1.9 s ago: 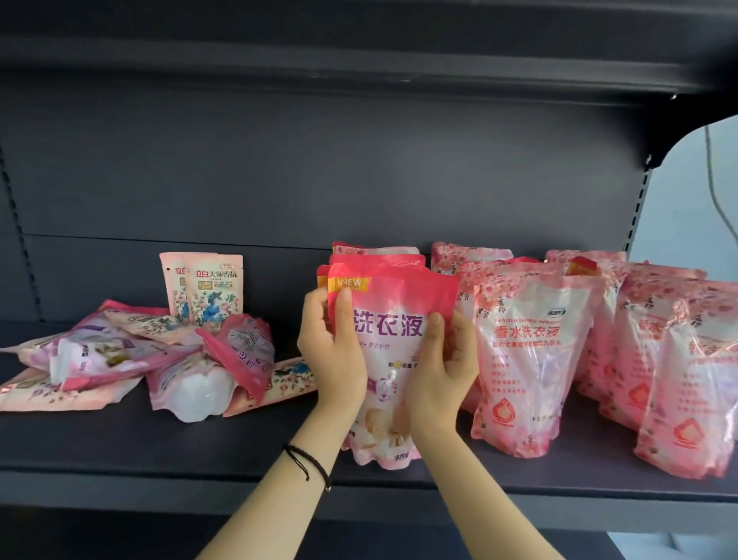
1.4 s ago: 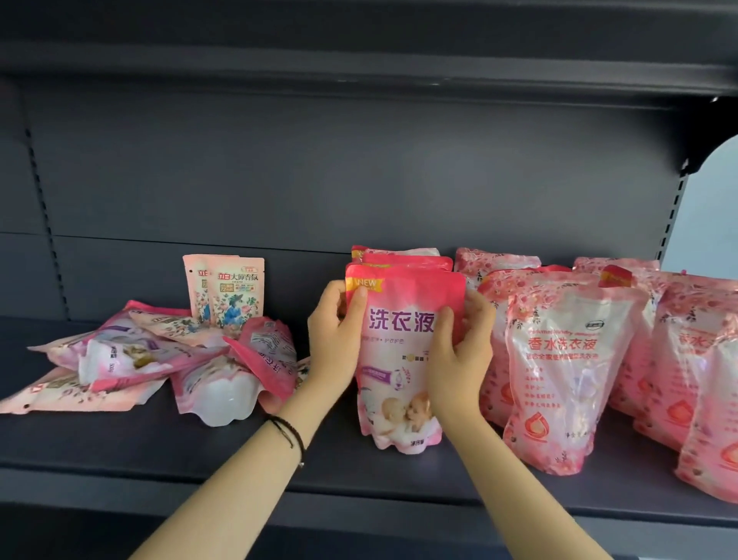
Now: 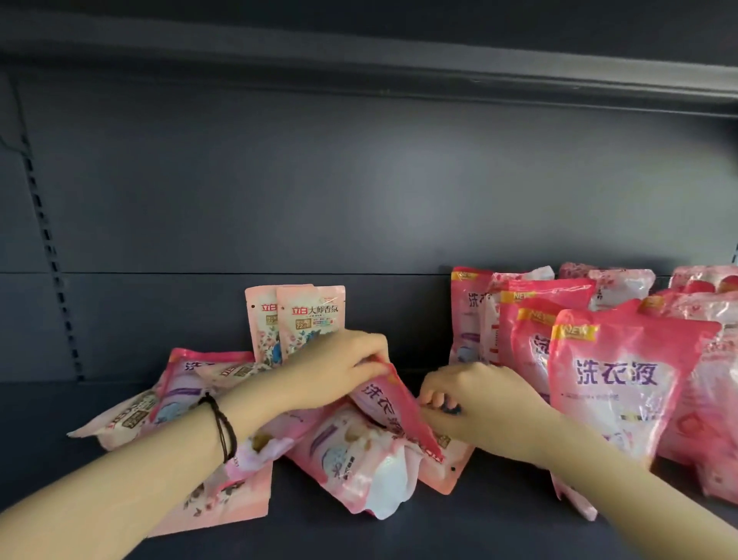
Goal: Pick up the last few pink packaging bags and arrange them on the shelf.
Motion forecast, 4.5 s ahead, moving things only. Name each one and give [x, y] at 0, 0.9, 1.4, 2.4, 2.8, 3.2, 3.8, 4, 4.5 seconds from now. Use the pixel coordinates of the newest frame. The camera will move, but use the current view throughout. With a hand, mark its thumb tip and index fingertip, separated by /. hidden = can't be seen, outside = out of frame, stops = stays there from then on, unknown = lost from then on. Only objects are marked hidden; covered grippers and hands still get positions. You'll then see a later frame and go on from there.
hot pink detergent pouch: [392, 406] [399, 328] [398, 284] stops
peach floral pouch: [446, 460] [446, 460] [446, 460] [403, 361] [400, 352] [405, 358] [408, 343] stops
hot pink detergent pouch: [357, 462] [357, 462] [357, 462] [357, 462] [357, 462] [357, 462] [357, 462] [373, 463] [398, 473]
left hand: [390, 366]/[384, 373] [371, 274]/[367, 286] [390, 320]/[382, 313] [372, 322]/[366, 313] [376, 323]/[375, 322] [381, 326]/[376, 313] [360, 447]/[342, 442] [359, 442]/[335, 441] [377, 452]/[352, 435]
right hand: [417, 412]/[421, 403] [422, 296]/[423, 296] [419, 339]/[408, 329] [424, 325]/[414, 331] [438, 339]/[427, 339] [426, 347]/[431, 303] [354, 418]/[390, 444] [347, 415]/[381, 437] [396, 448]/[401, 433]

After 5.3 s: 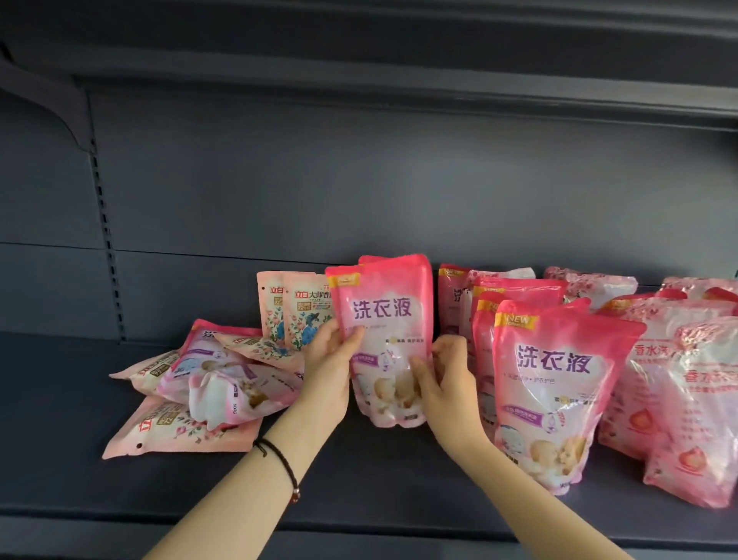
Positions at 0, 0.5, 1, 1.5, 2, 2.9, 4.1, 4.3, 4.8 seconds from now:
hot pink detergent pouch: [384, 341] [403, 348] [380, 326] stops
peach floral pouch: [259, 350] [259, 350] [259, 350] [245, 344] [248, 321] [252, 321] [389, 391] stops
left hand: [364, 331]/[362, 318] [376, 327]/[368, 319] [265, 343]/[261, 332] [233, 346]/[237, 330] [225, 297]/[210, 313] [236, 286]/[237, 280] [340, 294]/[342, 291] [288, 308]/[292, 292] [275, 285]/[280, 265]
right hand: [417, 358]/[428, 352] [423, 359]/[423, 324] [326, 351]/[315, 334] [272, 369]/[272, 340] [284, 316]/[289, 322] [275, 306]/[281, 309] [391, 275]/[382, 252] [335, 294]/[323, 279] [317, 284]/[310, 272]

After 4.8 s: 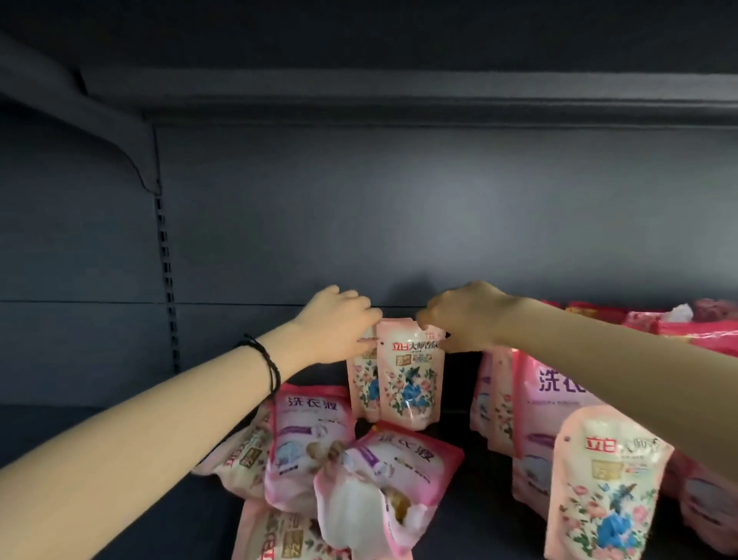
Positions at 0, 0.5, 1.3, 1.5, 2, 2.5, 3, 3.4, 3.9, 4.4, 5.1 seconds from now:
peach floral pouch: [411, 373] [413, 376] [464, 326] [541, 368] [683, 527] [680, 533] stops
hot pink detergent pouch: [386, 485] [386, 485] [386, 485] [386, 485] [386, 485] [386, 485] [386, 485] [386, 485] [389, 485] [382, 422] [393, 384]
left hand: [383, 339]/[380, 313] [391, 335]/[386, 333] [420, 243]/[426, 245] [485, 267]/[486, 270] [612, 421]/[617, 420] [491, 418]/[484, 417] [356, 423]/[354, 410] [378, 415]/[368, 414] [386, 426]/[380, 405] [366, 361]/[365, 364] [368, 344]/[368, 352]
right hand: [437, 336]/[420, 320] [438, 320]/[437, 323] [497, 270]/[489, 264] [573, 298]/[563, 292] [698, 450]/[702, 424] [628, 397]/[602, 377] [441, 410]/[424, 392] [422, 420]/[425, 419] [433, 417]/[433, 431] [406, 312]/[401, 314] [432, 352]/[430, 336]

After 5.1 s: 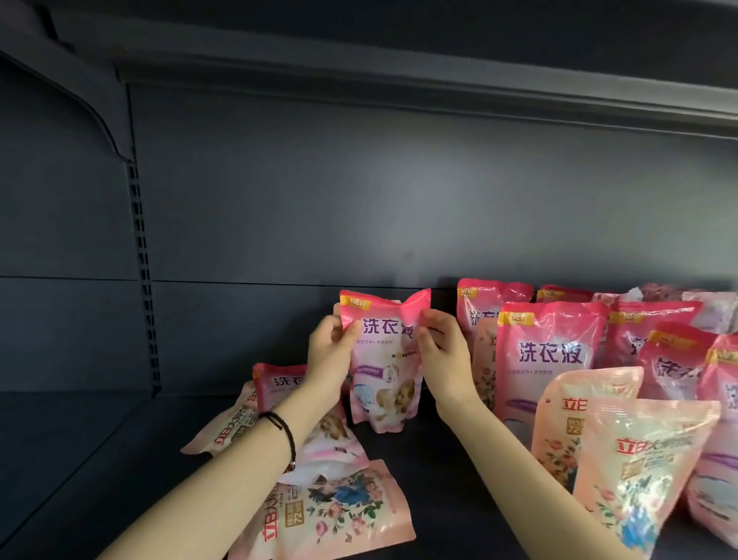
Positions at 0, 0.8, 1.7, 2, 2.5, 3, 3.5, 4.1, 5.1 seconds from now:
hot pink detergent pouch: [317, 427] [306, 426] [286, 396] [270, 392] [314, 363] [390, 379] [394, 380] [393, 355] [393, 355]
peach floral pouch: [329, 510] [329, 510] [329, 510] [329, 510] [329, 510] [329, 510] [329, 510] [329, 510] [333, 533]
left hand: [359, 323]/[358, 331] [258, 363]/[254, 352] [234, 305]/[235, 313] [217, 299]/[225, 310] [263, 267]/[273, 274] [353, 295]/[359, 294] [369, 373]/[348, 330] [283, 454]/[276, 427] outside/[247, 492]
right hand: [422, 330]/[420, 315] [289, 362]/[281, 358] [278, 315]/[278, 302] [282, 313]/[277, 316] [358, 282]/[351, 284] [437, 315]/[431, 316] [434, 368]/[448, 347] [349, 433]/[333, 412] [309, 470]/[325, 471]

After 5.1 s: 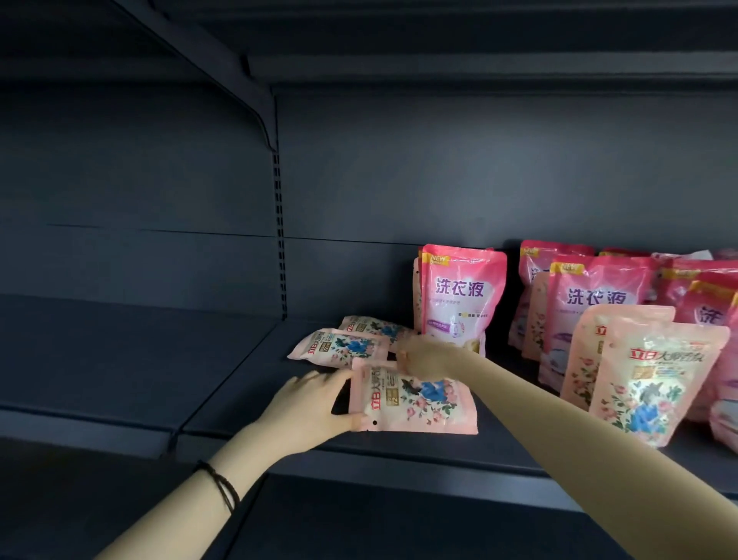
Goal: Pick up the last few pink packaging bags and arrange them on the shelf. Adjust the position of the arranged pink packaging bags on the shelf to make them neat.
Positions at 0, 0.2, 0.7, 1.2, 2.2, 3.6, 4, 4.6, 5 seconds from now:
peach floral pouch: [413, 400] [413, 361] [473, 349] [453, 333] stops
peach floral pouch: [340, 348] [340, 348] [340, 348] [353, 344] [322, 325] [493, 370] [508, 369] stops
left hand: [371, 417]/[359, 366] [370, 368]/[352, 333] [446, 349]/[440, 340] [353, 336]/[351, 328] [326, 317]/[322, 300] [463, 347]/[458, 335] [445, 328]/[442, 325] [333, 324]/[334, 309] [321, 328]/[320, 316]
right hand: [397, 361]/[407, 367] [428, 319]/[426, 327] [509, 343]/[510, 338] [401, 312]/[390, 294] [330, 305]/[330, 312] [531, 353]/[523, 352] [562, 308]/[552, 288] [379, 311]/[365, 297] [347, 311]/[348, 307]

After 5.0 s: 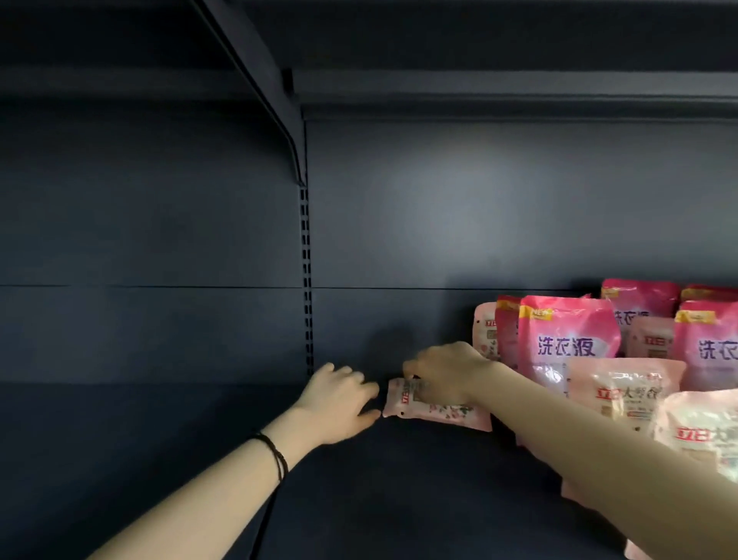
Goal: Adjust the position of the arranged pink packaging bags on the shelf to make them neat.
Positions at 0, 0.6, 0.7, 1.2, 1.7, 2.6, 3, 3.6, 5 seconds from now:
peach floral pouch: [698, 439] [698, 439] [698, 439] [698, 439] [698, 439] [698, 439] [698, 439] [698, 439] [646, 367]
peach floral pouch: [438, 406] [439, 412] [438, 414] [385, 359] [390, 395] [588, 450] outside outside [703, 483]
left hand: [381, 407]/[372, 387] [402, 399]/[384, 389] [400, 402]/[387, 393] [368, 329]/[360, 318] [361, 376]/[361, 369] [531, 414]/[535, 396] [709, 486]/[686, 462] outside [662, 421]/[641, 367]
right hand: [415, 381]/[409, 373] [413, 384]/[419, 384] [410, 383]/[425, 394] [396, 337]/[405, 339] [420, 379]/[434, 363] [632, 425]/[655, 421] outside outside outside/[717, 397]

